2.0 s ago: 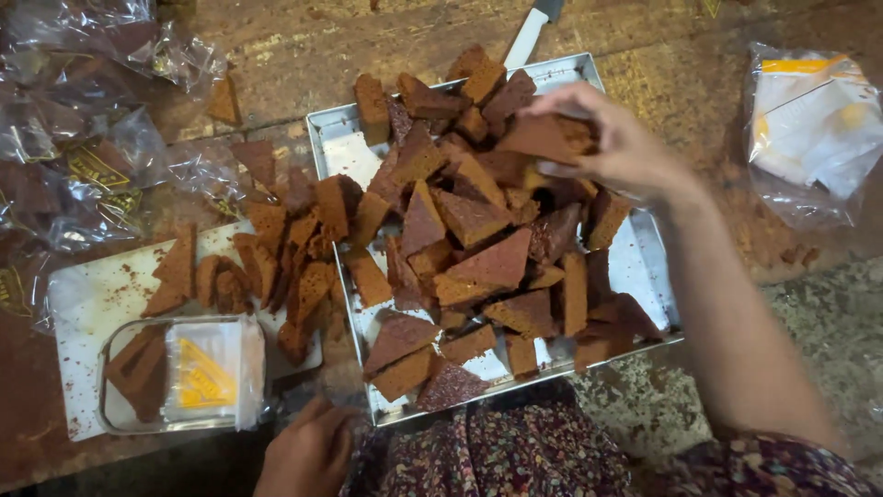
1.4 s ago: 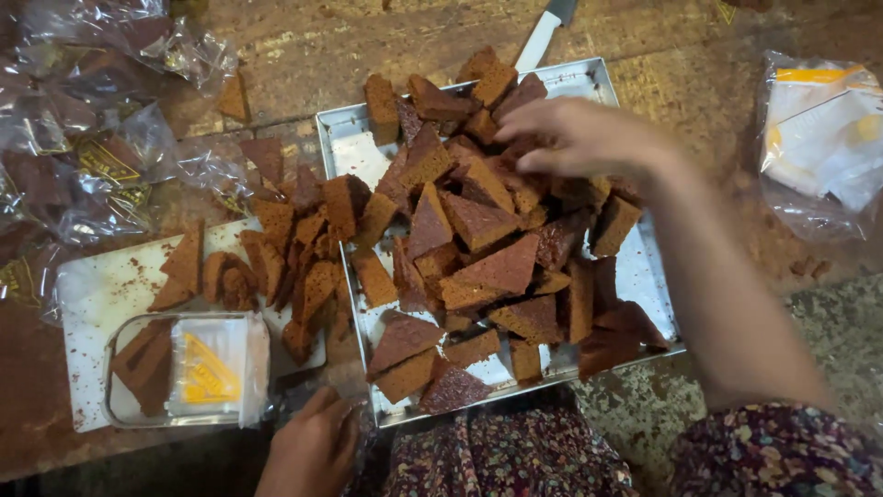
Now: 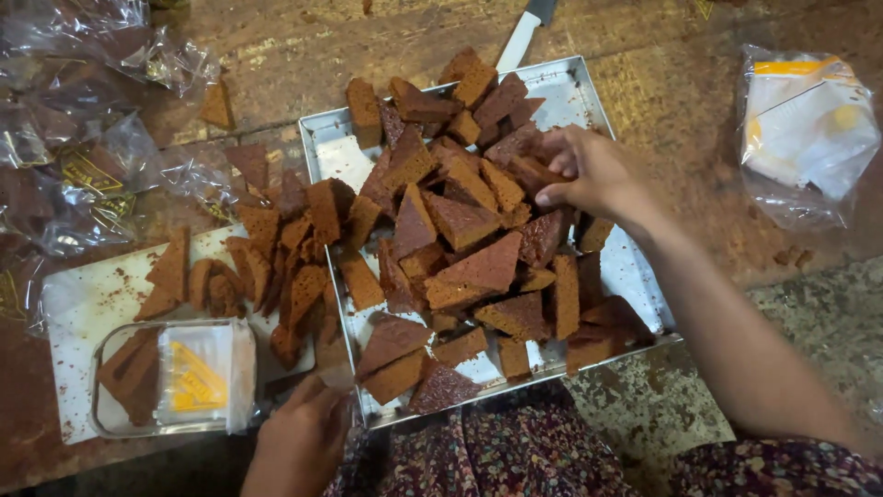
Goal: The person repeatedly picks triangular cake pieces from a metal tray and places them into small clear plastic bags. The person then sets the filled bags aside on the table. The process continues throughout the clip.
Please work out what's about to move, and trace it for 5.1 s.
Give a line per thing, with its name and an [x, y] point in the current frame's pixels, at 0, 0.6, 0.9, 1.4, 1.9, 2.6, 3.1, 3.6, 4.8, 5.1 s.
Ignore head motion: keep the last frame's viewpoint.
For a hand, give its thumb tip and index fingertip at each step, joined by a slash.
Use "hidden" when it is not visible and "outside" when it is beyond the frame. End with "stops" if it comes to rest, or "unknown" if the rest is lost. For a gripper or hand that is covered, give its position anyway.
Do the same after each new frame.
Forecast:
clear plastic bag with yellow label: [306, 389] [313, 274] [380, 254] [423, 269] [418, 252] [457, 260] [686, 54] hidden hidden hidden
triangular cake pieces: [538, 174] [588, 262] [566, 276] [521, 313] [474, 299] [443, 234] [672, 52] hidden hidden hidden
triangular cake piece: [501, 101] [501, 101] [501, 101] [501, 101] [501, 101] [501, 101] [501, 101] [501, 101] [523, 88] [510, 77]
left hand: [347, 409]/[349, 396] [378, 331]/[363, 265] [422, 307]/[416, 249] [471, 313]/[486, 263] [468, 336]/[481, 261] [534, 387]/[537, 338] [226, 398]/[187, 344] [202, 387]/[199, 363] [195, 379]/[190, 349] [224, 364]/[225, 337]
right hand: [541, 203]/[543, 161] [614, 292]/[616, 274] [572, 301]/[558, 252] [514, 300]/[503, 288] [490, 320]/[492, 302] [476, 359]/[476, 330] [655, 56]/[668, 12] [523, 167]/[525, 158] [548, 116]/[560, 124] [502, 127]/[507, 77]

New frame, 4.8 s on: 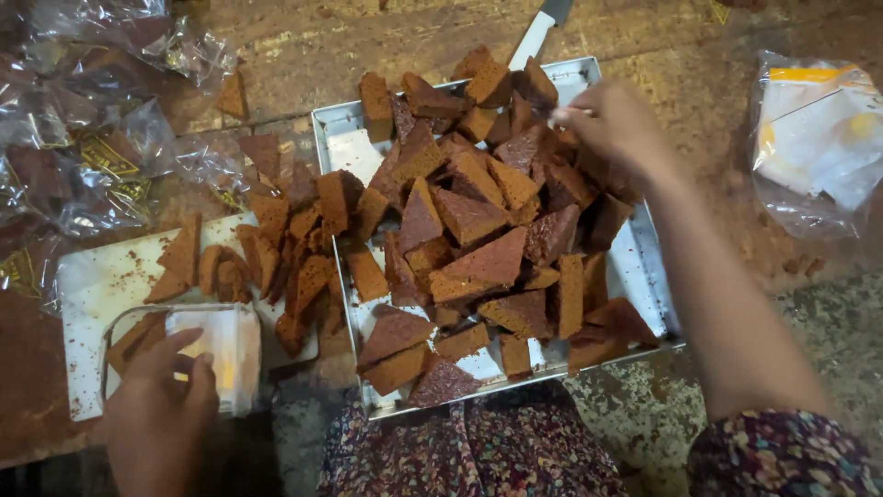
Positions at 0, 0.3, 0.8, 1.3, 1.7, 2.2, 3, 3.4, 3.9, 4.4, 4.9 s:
clear plastic bag with yellow label: [211, 348] [212, 338] [216, 326] [214, 321] [214, 323] [217, 324] [307, 256] [403, 263] [430, 263] [440, 244] [452, 272]
triangular cake pieces: hidden hidden [571, 140] [522, 150] [544, 171] [522, 192] [529, 230] [495, 283] [502, 322] [501, 299] [431, 259]
left hand: [202, 361]/[198, 331] [231, 347]/[233, 321] [227, 334]/[221, 310] [238, 337]/[234, 311] [240, 338]/[235, 312] [244, 337]/[241, 311] [359, 312]/[356, 252] [463, 313]/[460, 256] [463, 338]/[469, 278] [482, 338]/[490, 280] [490, 371]/[526, 326]
right hand: [561, 115]/[574, 124] [515, 125]/[522, 75] [600, 126]/[597, 126] [544, 153]/[537, 142] [557, 150]/[531, 135] [503, 181]/[526, 172] [523, 254]/[524, 219] [505, 286]/[503, 269] [499, 357]/[498, 298] [489, 312]/[514, 284] [466, 336]/[443, 299]

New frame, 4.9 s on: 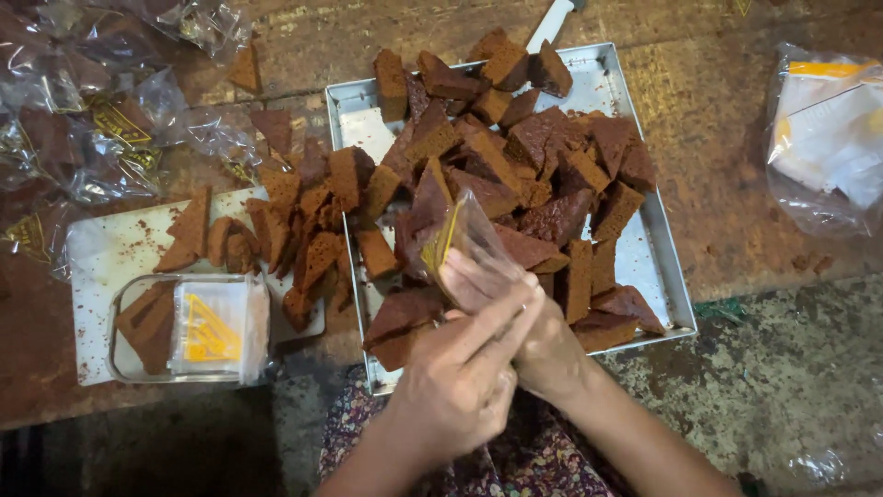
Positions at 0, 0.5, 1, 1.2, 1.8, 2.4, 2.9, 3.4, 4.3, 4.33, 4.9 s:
clear plastic bag with yellow label: [218, 326] [218, 326] [218, 326] [218, 326] [220, 317] [421, 242] [464, 232] [497, 247] hidden hidden hidden
triangular cake pieces: hidden hidden [531, 101] [608, 83] [580, 154] [496, 286] [501, 275] [484, 227] hidden hidden hidden
left hand: [497, 351]/[536, 305] [249, 337]/[212, 296] [223, 342]/[212, 308] [212, 361]/[222, 312] [218, 343]/[221, 311] [468, 305]/[479, 233] [491, 303]/[504, 250] [537, 339]/[555, 292] [221, 319]/[191, 323] [211, 322]/[192, 317] [217, 346]/[216, 301]
right hand: [472, 317]/[452, 277] [586, 30]/[580, 8] [545, 102]/[544, 93] [625, 93]/[631, 78] [605, 176]/[609, 151] [508, 305]/[505, 286] [518, 298]/[533, 280] [486, 324]/[484, 286] [580, 181]/[618, 178] [587, 180]/[623, 174] [652, 193]/[677, 179]

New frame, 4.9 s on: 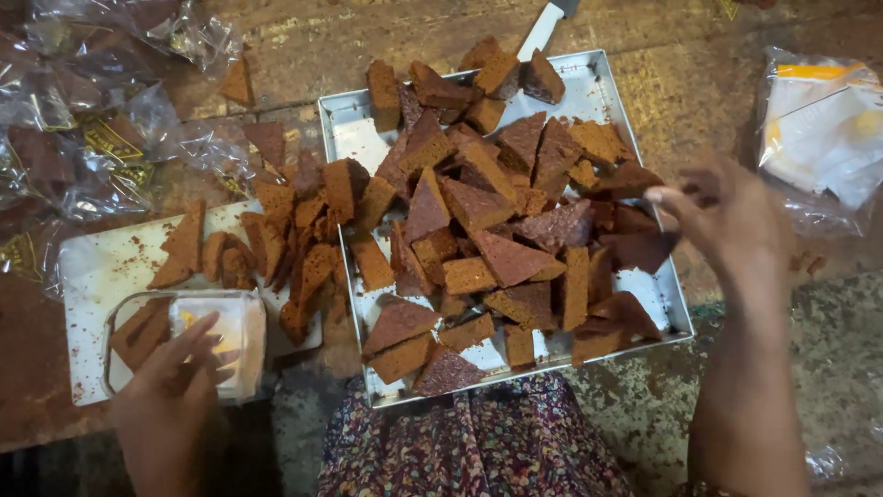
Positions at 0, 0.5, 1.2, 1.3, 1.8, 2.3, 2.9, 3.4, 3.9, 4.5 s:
clear plastic bag with yellow label: [217, 338] [217, 338] [217, 338] [217, 338] [218, 336] [213, 300] [218, 295] stops
triangular cake piece: hidden hidden hidden hidden [629, 148] [619, 186] [629, 181] stops
triangular cake piece: hidden hidden hidden hidden hidden hidden [587, 237] [685, 193] [585, 230] [713, 272]
left hand: [215, 364]/[213, 318] [203, 364]/[208, 326] [210, 346]/[212, 320] [212, 347]/[212, 320] [200, 340]/[203, 312] [226, 322]/[230, 293] [240, 315]/[242, 287] [236, 320]/[239, 290] [242, 316]/[247, 290] [252, 318]/[257, 289]
right hand: [647, 201]/[671, 187] [588, 247]/[605, 221] [562, 190]/[565, 220] [554, 181]/[569, 202] [608, 171]/[633, 157] [617, 218]/[646, 203] [592, 253]/[595, 261] [687, 217]/[685, 217] [609, 244]/[608, 233] [736, 215]/[735, 209]

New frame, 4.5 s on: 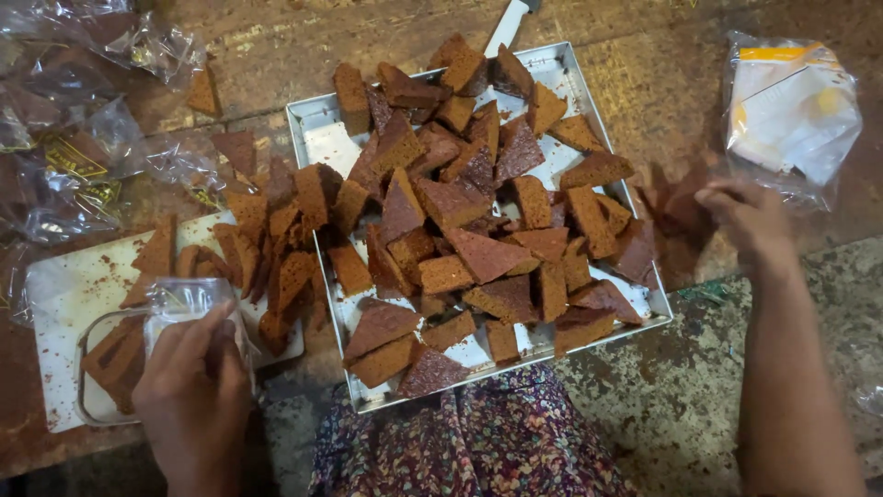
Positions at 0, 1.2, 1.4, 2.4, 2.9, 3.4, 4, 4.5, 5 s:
triangular cake pieces: [686, 204] [668, 210] stops
triangular cake piece: hidden [657, 152] [683, 169] stops
thin cake slices: hidden hidden [229, 252] [221, 269] [222, 268] [217, 252] [661, 124] stops
left hand: [224, 330]/[227, 301] [214, 335]/[216, 306] [198, 340]/[201, 312] [202, 334]/[206, 303] [192, 340]/[193, 303] [181, 342]/[188, 307] [201, 325]/[206, 294] [202, 329]/[208, 297] [207, 321]/[213, 290]
right hand: [705, 198]/[704, 192] [671, 158]/[661, 141] [686, 161]/[693, 152] [242, 290]/[230, 281] [244, 300]/[256, 284] [265, 241]/[205, 239] [679, 145]/[689, 86] [742, 147]/[745, 135] [707, 228]/[695, 205]

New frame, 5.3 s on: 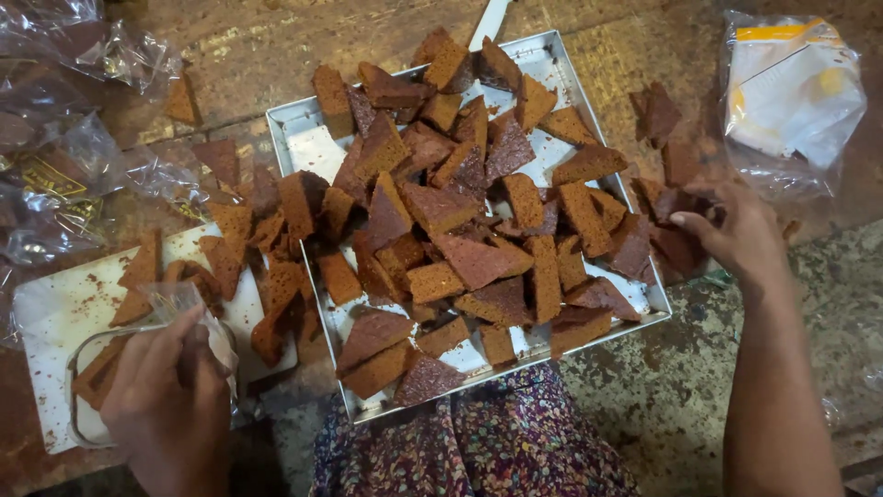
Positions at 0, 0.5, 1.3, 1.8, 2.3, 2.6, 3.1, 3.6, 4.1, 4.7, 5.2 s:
clear plastic bag with yellow label: [179, 312] [236, 272] [392, 269] [397, 258] [432, 231] [473, 280] hidden hidden hidden hidden hidden
triangular cake pieces: [665, 202] [649, 202] [482, 326] [480, 294] [422, 230] [472, 274] hidden hidden hidden hidden hidden
clear plastic bag with yellow label: hidden [161, 379] [161, 379] [161, 379] [161, 379] [161, 379] [161, 379] [177, 364] [181, 359] [180, 358] [177, 323]
left hand: [198, 330]/[196, 304] [297, 316]/[288, 286] [447, 338]/[438, 255] [465, 322]/[455, 267] [506, 335]/[495, 294] [320, 310]/[323, 290] [194, 371]/[177, 361] [179, 368]/[161, 369] [188, 382]/[179, 356] [185, 365]/[175, 351] [232, 339]/[210, 301]
right hand: [676, 219]/[691, 191] [646, 223]/[656, 195] [491, 326]/[476, 306] [491, 314]/[497, 279] [452, 355]/[418, 283] [504, 312]/[473, 310] [630, 114]/[669, 126] [692, 224]/[685, 219] [711, 230]/[709, 203] [676, 282]/[699, 237] [673, 248]/[687, 242]

